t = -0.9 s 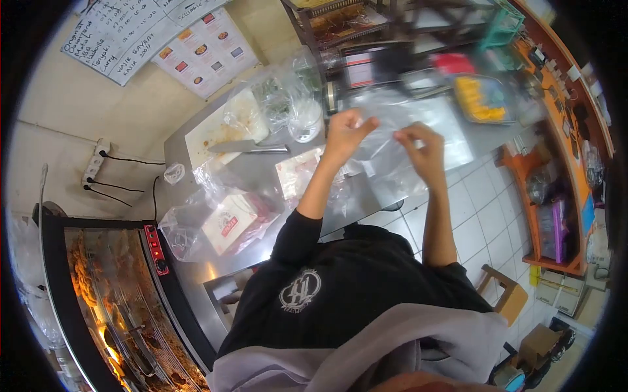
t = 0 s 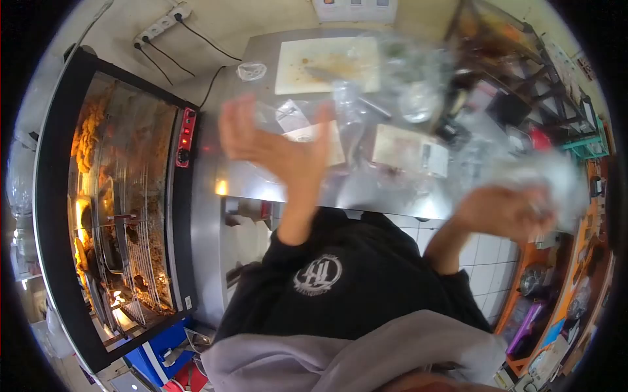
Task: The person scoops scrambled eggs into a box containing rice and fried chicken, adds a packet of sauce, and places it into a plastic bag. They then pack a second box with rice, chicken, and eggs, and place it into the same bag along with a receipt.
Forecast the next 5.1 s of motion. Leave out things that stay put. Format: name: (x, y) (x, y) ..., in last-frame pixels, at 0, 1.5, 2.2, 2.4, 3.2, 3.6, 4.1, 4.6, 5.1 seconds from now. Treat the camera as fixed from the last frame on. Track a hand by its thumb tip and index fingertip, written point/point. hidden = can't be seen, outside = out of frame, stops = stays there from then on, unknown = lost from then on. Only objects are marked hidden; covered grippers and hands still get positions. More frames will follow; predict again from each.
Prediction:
red and white takeaway boxes in a clear plastic bag: (314, 152) (298, 158) (344, 109) (357, 116) (346, 153) (333, 159) (335, 153) stops
empty clear plastic bag: (540, 188) (479, 172) stops
left hand: (335, 115)/(273, 96) (292, 144)/(297, 137) (276, 48)/(271, 63) (331, 98)/(320, 114) (331, 146)/(326, 152) (323, 149)/(316, 156) (318, 164)/(314, 154) (315, 161)/(316, 158) (316, 161)/(316, 153)
right hand: (528, 187)/(544, 197) (248, 117)/(254, 117) (380, 137)/(407, 113) (504, 109)/(508, 106) (533, 134)/(531, 133) (442, 145)/(436, 146) (319, 170)/(315, 169) (331, 155)/(332, 152) (327, 160)/(340, 152)

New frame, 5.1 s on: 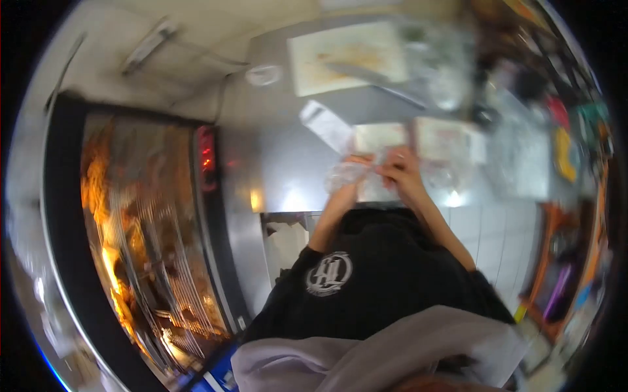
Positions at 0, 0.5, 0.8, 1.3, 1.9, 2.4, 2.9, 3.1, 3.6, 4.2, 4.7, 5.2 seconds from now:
red and white takeaway boxes in a clear plastic bag: (378, 157) (371, 151) (376, 147) (378, 157) (371, 158) (287, 173) (278, 165) stops
long white printed receipt: (329, 127) (329, 127) (329, 127) (329, 127) (329, 127) (338, 141) (371, 130) (430, 135) (459, 138) (449, 157) (303, 220) (295, 203)
left hand: (368, 171)/(366, 162) (370, 173)/(352, 140) (379, 163)/(375, 142) (371, 174)/(370, 169) (360, 166)/(358, 163) (270, 166)/(269, 165) (361, 128)/(354, 114) (436, 115)/(441, 114) (478, 126)/(480, 131) (478, 114)/(476, 119) (259, 212)/(260, 204) (257, 178)/(241, 169)
right hand: (381, 170)/(392, 159) (376, 164)/(385, 159) (375, 167)/(385, 159) (379, 170)/(390, 161) (380, 165)/(382, 167) (326, 123)/(336, 110) (374, 136)/(381, 110) (476, 113)/(477, 112) (490, 162)/(485, 169) (490, 170)/(487, 176) (313, 182)/(321, 183) (428, 165)/(427, 141)

